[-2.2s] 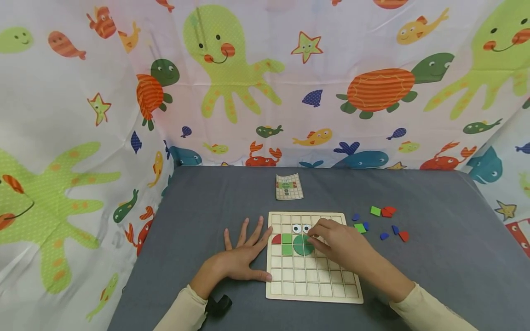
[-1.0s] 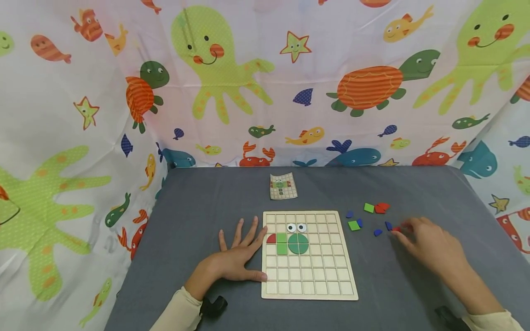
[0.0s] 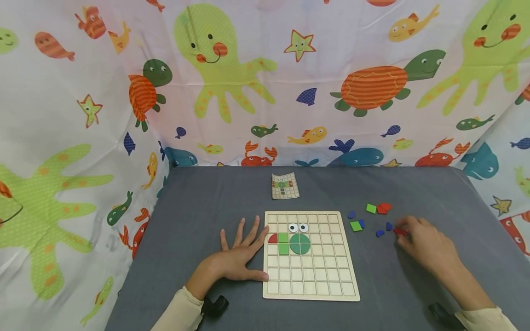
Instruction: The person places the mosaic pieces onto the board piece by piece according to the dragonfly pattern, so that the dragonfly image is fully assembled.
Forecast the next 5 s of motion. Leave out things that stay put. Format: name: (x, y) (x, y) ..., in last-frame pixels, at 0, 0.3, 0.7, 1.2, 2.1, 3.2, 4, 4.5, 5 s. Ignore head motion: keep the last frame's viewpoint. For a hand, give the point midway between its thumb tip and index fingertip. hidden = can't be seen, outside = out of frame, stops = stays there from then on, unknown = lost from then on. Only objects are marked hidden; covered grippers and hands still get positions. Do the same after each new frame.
red quarter-circle piece: (401, 231) (390, 228) (354, 227) (310, 234) (277, 245) (272, 250) stops
right hand: (399, 234) (390, 231) (353, 231) (311, 237) (279, 245) (275, 251) (274, 251) (276, 248) (298, 241)

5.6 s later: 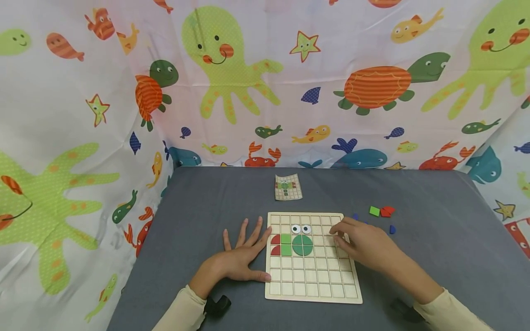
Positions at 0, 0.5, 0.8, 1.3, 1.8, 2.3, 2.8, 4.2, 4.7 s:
green square piece: (374, 211) (374, 211) (374, 211) (374, 211) (374, 211) (375, 210) (367, 210) (320, 240) (319, 240)
right hand: (334, 237) (358, 228) (370, 218) (378, 211) (375, 212) (374, 211) (368, 210) (320, 240) (319, 241)

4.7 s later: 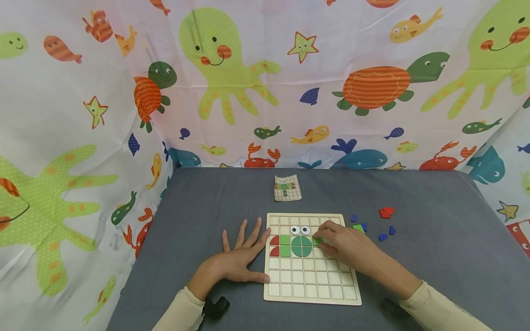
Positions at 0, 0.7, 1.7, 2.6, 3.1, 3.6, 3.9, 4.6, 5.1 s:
red quarter-circle piece: (385, 214) (385, 214) (385, 214) (385, 214) (385, 214) (384, 213) (384, 212) (381, 212) (373, 217)
right hand: (318, 242) (317, 241) (337, 232) (380, 218) (385, 217) (384, 216) (382, 215) (379, 216) (373, 219)

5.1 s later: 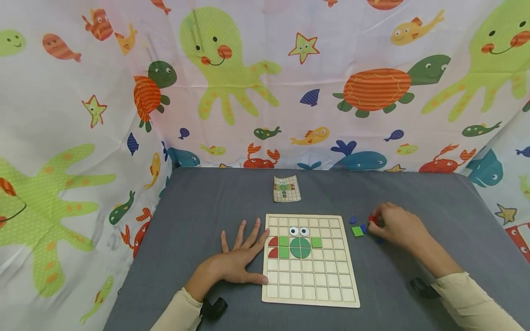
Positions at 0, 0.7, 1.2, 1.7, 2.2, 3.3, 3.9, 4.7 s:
red quarter-circle piece: (373, 219) (347, 231) (330, 242) stops
right hand: (372, 221) (347, 234) (333, 243) (328, 242) (327, 242) (324, 242) (321, 243) (354, 230)

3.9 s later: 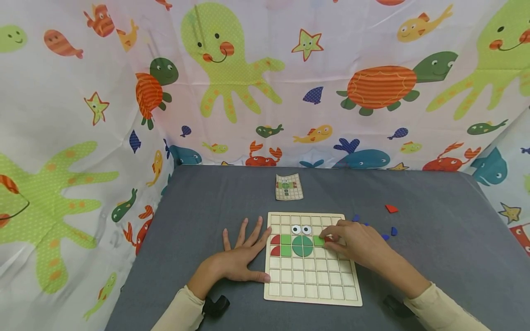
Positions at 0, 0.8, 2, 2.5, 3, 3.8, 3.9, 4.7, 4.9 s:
green square piece: (360, 230) (360, 230) (360, 229) (358, 228) (357, 232) (360, 237) (358, 235) (336, 243) (328, 248)
right hand: (324, 242) (357, 229) (360, 230) (357, 230) (356, 232) (358, 236) (356, 235) (335, 244) (328, 250)

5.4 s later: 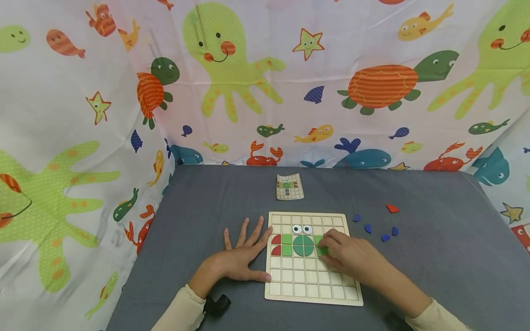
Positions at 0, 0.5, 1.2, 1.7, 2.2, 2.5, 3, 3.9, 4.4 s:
right hand: (321, 252) (320, 254) (319, 254) (319, 255) (323, 252) (332, 245) (354, 229) (392, 210) (391, 208)

